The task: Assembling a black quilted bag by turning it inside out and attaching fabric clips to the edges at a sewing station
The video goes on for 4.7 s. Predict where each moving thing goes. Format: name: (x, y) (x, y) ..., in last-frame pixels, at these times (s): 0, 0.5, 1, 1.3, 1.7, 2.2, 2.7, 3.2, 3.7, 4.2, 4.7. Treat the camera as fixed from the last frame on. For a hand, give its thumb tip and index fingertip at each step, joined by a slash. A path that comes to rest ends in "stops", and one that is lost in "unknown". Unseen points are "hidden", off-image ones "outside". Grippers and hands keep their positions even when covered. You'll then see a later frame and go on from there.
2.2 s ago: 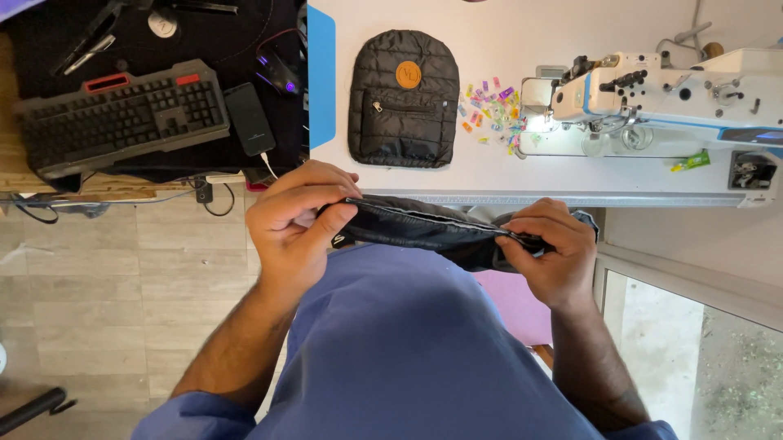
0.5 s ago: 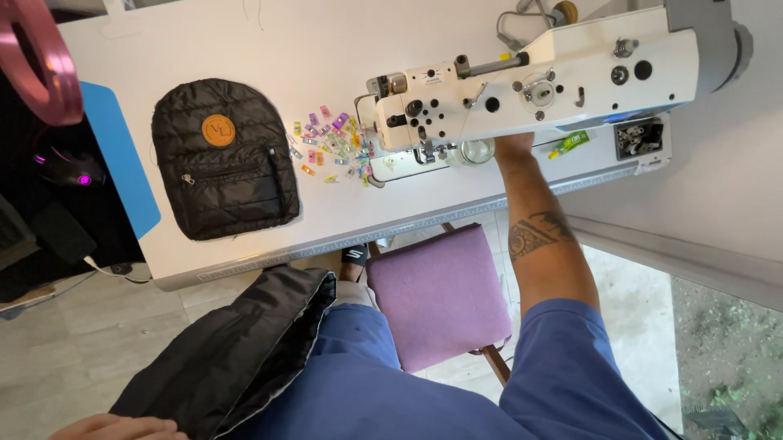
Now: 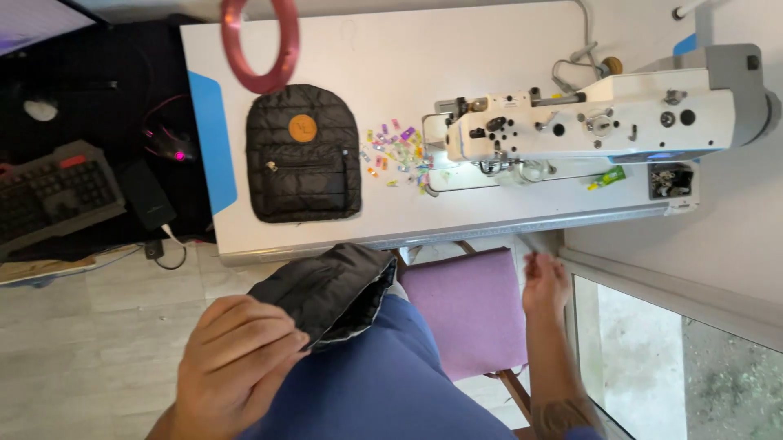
black quilted zippered gusset loop: (328, 291) (228, 323) (167, 371) (159, 372) (167, 368) (183, 352) (186, 349) (215, 348) (298, 295) (329, 311) (297, 266)
black thread snips: (531, 247) (422, 335) (236, 403) (198, 412) (214, 405) (216, 400) (235, 389) (404, 285) (533, 209) (538, 187) (538, 187)
left hand: (306, 343)/(302, 343) (226, 353)/(227, 352) (170, 408)/(179, 404) (160, 421)/(174, 410) (172, 418)/(181, 412) (190, 399)/(195, 402) (194, 397)/(198, 397) (203, 379)/(205, 376) (287, 326)/(283, 329) (319, 283)/(315, 284) (270, 240)/(267, 238)
right hand: (536, 261)/(538, 259) (429, 347)/(423, 336) (249, 416)/(266, 367) (206, 434)/(243, 372) (223, 425)/(257, 366) (220, 422)/(261, 362) (238, 408)/(274, 356) (418, 276)/(401, 273) (536, 206)/(536, 208) (335, 303)/(335, 281) (308, 227)/(315, 219)

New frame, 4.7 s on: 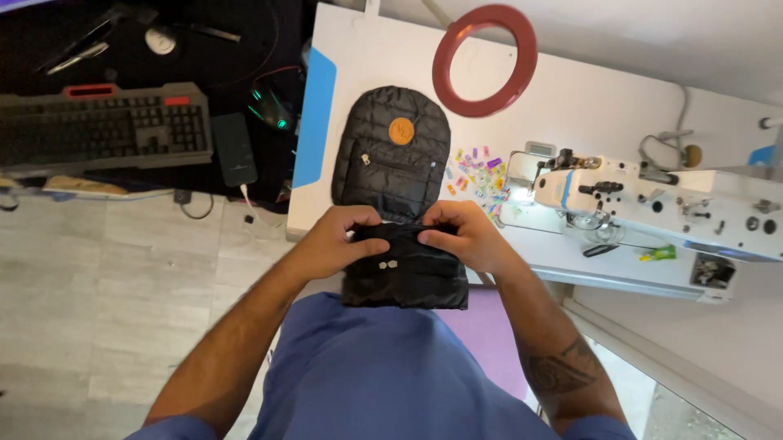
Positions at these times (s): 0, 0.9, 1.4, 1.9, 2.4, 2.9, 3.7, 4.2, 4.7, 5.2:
black quilted zippered gusset loop: (404, 271) (394, 192) (384, 213) (382, 269) (376, 176) (376, 221) (374, 236) (378, 231) (378, 222) (376, 214)
black quilted bag front panel with round patch: (391, 155) (391, 155) (391, 155) (391, 155) (391, 155) (391, 155) (391, 155) (391, 155) (368, 212) (369, 211)
left hand: (390, 242)/(384, 239) (391, 126)/(387, 132) (390, 181)/(378, 175) (339, 255)/(349, 245) (370, 130)/(365, 123) (348, 185)/(344, 178) (360, 181)/(347, 187) (369, 181)/(360, 179) (374, 165)/(365, 168) (377, 157)/(368, 159)
right hand: (420, 238)/(427, 232) (420, 147)/(425, 148) (403, 172)/(410, 171) (406, 240)/(413, 243) (416, 140)/(425, 146) (393, 178)/(402, 182) (384, 194)/(393, 197) (386, 187)/(395, 191) (392, 172)/(400, 177) (395, 167)/(403, 173)

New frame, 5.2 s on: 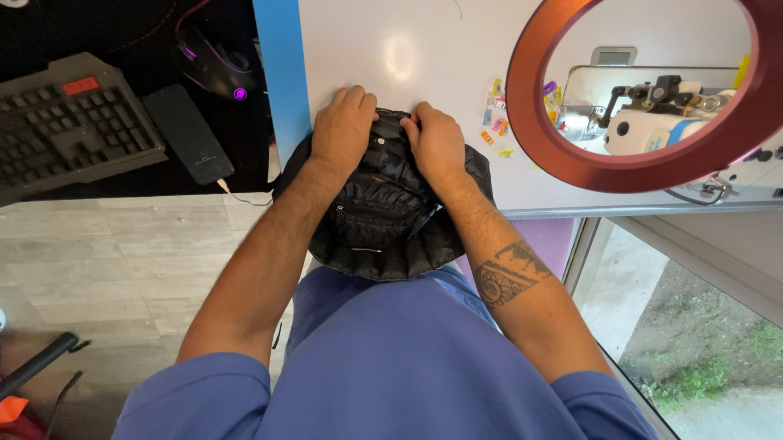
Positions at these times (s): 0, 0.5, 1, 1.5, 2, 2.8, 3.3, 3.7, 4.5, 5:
black quilted zippered gusset loop: (389, 189) (389, 188) (389, 188) (387, 190) (392, 196) (396, 205) (396, 214) (396, 214) (403, 230) (400, 230)
black quilted bag front panel with round patch: (382, 196) (382, 198) (382, 201) (382, 205) (388, 216) (374, 245) (377, 260) (387, 260) (443, 278) (437, 276)
yellow-green fabric clip: hidden hidden hidden hidden hidden (436, 120) (409, 147) (405, 140) hidden hidden
left hand: (377, 108)/(366, 116) (369, 110)/(370, 112) (375, 105)/(375, 111) (379, 114)/(378, 120) (400, 122)/(385, 127) (408, 136)/(390, 139) (410, 148)/(393, 151) (404, 151)/(389, 150) (423, 177)/(414, 168) (412, 180)/(404, 172)
right hand: (403, 121)/(415, 127) (402, 117)/(415, 119) (402, 116)/(415, 119) (405, 123)/(407, 123) (415, 119)/(417, 121) (434, 116)/(434, 112) (415, 144)/(410, 134) (425, 158)/(426, 146) (444, 187)/(445, 181) (473, 142)/(475, 144)

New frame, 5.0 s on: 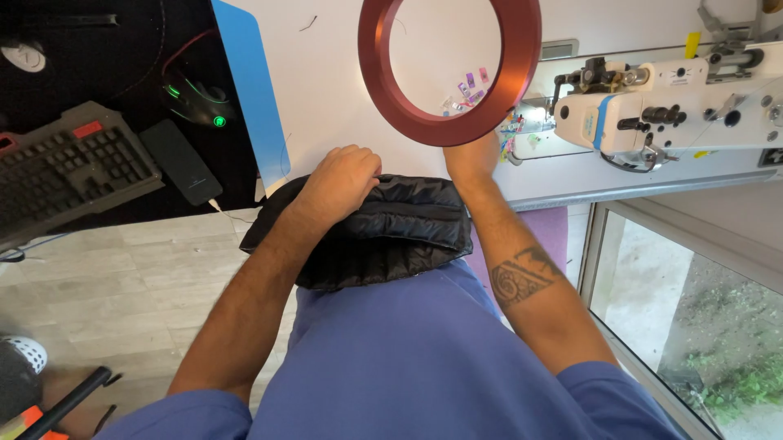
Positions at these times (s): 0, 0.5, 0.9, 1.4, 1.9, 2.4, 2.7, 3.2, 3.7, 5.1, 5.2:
black quilted zippered gusset loop: (373, 229) (371, 231) (371, 236) (370, 247) (364, 263) (366, 263) (372, 251) (367, 254) (372, 254) (385, 287) (377, 289)
black quilted bag front panel with round patch: (367, 247) (365, 251) (365, 255) hidden hidden hidden hidden hidden hidden (388, 210) (385, 217)
pale blue fabric clip: hidden (416, 149) (382, 179) (367, 193) (354, 212) hidden hidden hidden hidden hidden hidden
yellow fabric clip: hidden hidden hidden hidden hidden hidden (474, 152) (470, 151) (393, 200) (379, 250) (375, 251)
left hand: (379, 181)/(371, 174) (374, 185)/(367, 180) (372, 188)/(366, 186) (356, 199)/(349, 201) (344, 221)/(339, 219) (362, 212)/(355, 213) (361, 217)/(355, 216) (365, 215)/(354, 219) (371, 213)/(357, 219) (375, 258)/(361, 263) (372, 261)/(356, 257)
right hand: (434, 140)/(437, 142) (416, 150)/(421, 144) (387, 177)/(388, 169) (405, 198)/(405, 196) (395, 208)/(397, 210) (392, 206)/(392, 208) (471, 160)/(472, 152) (477, 149)/(471, 144) (391, 193)/(390, 197) (421, 249)/(424, 242) (414, 253)/(419, 247)

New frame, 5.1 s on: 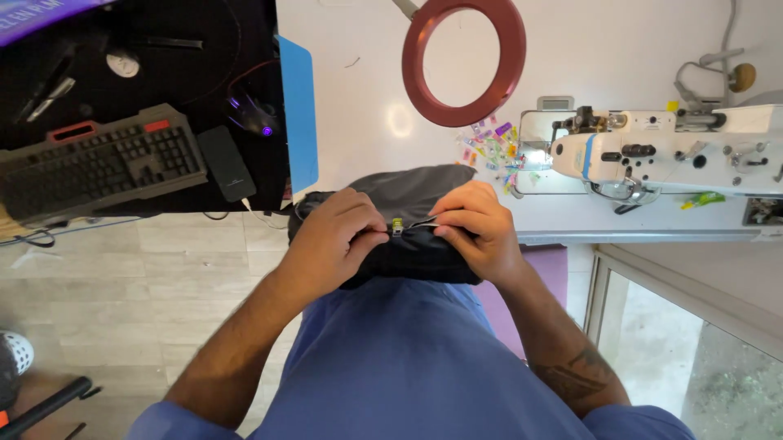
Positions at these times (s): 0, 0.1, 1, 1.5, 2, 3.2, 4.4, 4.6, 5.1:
black quilted bag front panel with round patch: (407, 193) (405, 200) (401, 194) (390, 189) (390, 182) (375, 177) (392, 195) (397, 198) (395, 206)
yellow fabric clip: (396, 226) (393, 228) (314, 203) (319, 202) (317, 206) (316, 208) hidden hidden (297, 186)
yellow-green fabric clip: hidden hidden hidden hidden (513, 191) (391, 225) (363, 234) hidden hidden
left hand: (392, 230)/(380, 235) (389, 236)/(376, 231) (396, 227)/(372, 233) (393, 222)/(375, 235) (388, 222)/(370, 231) (385, 224)/(375, 229) (366, 241)/(359, 229) (378, 234)/(371, 225) (387, 217)/(370, 227)
right hand: (431, 229)/(435, 227) (425, 233)/(430, 232) (427, 232)/(428, 231) (423, 233)/(432, 234) (505, 195)/(518, 194) (401, 223)/(402, 212) (412, 228)/(421, 232) (400, 232)/(411, 234) (411, 232)/(423, 230)

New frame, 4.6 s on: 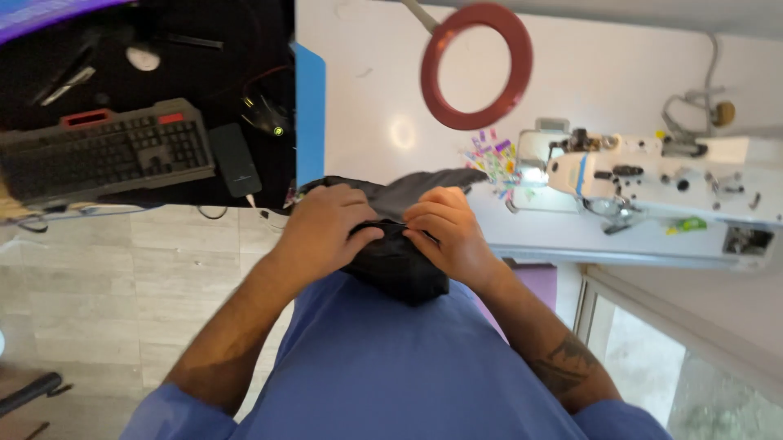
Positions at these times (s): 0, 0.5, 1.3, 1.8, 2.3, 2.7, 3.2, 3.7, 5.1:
black quilted zippered gusset loop: (391, 263) (384, 259) (402, 256) (407, 257) (412, 257) (404, 259) (407, 259) (411, 256) (413, 254)
black quilted bag front panel with round patch: (401, 194) (399, 202) (418, 194) (424, 196) (428, 197) (433, 202) (431, 201) (430, 198) (423, 195)
pale blue fabric clip: hidden (318, 186) (334, 184) (338, 185) (341, 188) (342, 182) (343, 183) (346, 187) (344, 181)
yellow fabric clip: hidden (307, 177) (326, 174) (331, 175) (336, 178) (333, 176) (331, 175) (337, 178) (335, 171)
pink fabric clip: hidden hidden hidden hidden hidden hidden (511, 194) (479, 206) (415, 215)
left hand: (381, 227)/(374, 220) (390, 212)/(373, 221) (401, 215)/(397, 214) (406, 216)/(397, 221) (407, 221)/(400, 227) (418, 215)/(401, 225) (420, 217)/(403, 221) (420, 232)/(402, 223) (412, 222)/(395, 222)
right hand: (402, 226)/(412, 230) (412, 228)/(424, 227) (427, 221)/(435, 225) (430, 225)/(440, 231) (432, 224)/(446, 232) (511, 195)/(525, 195) (513, 197)/(518, 199) (485, 205)/(487, 200) (440, 208)/(445, 207)

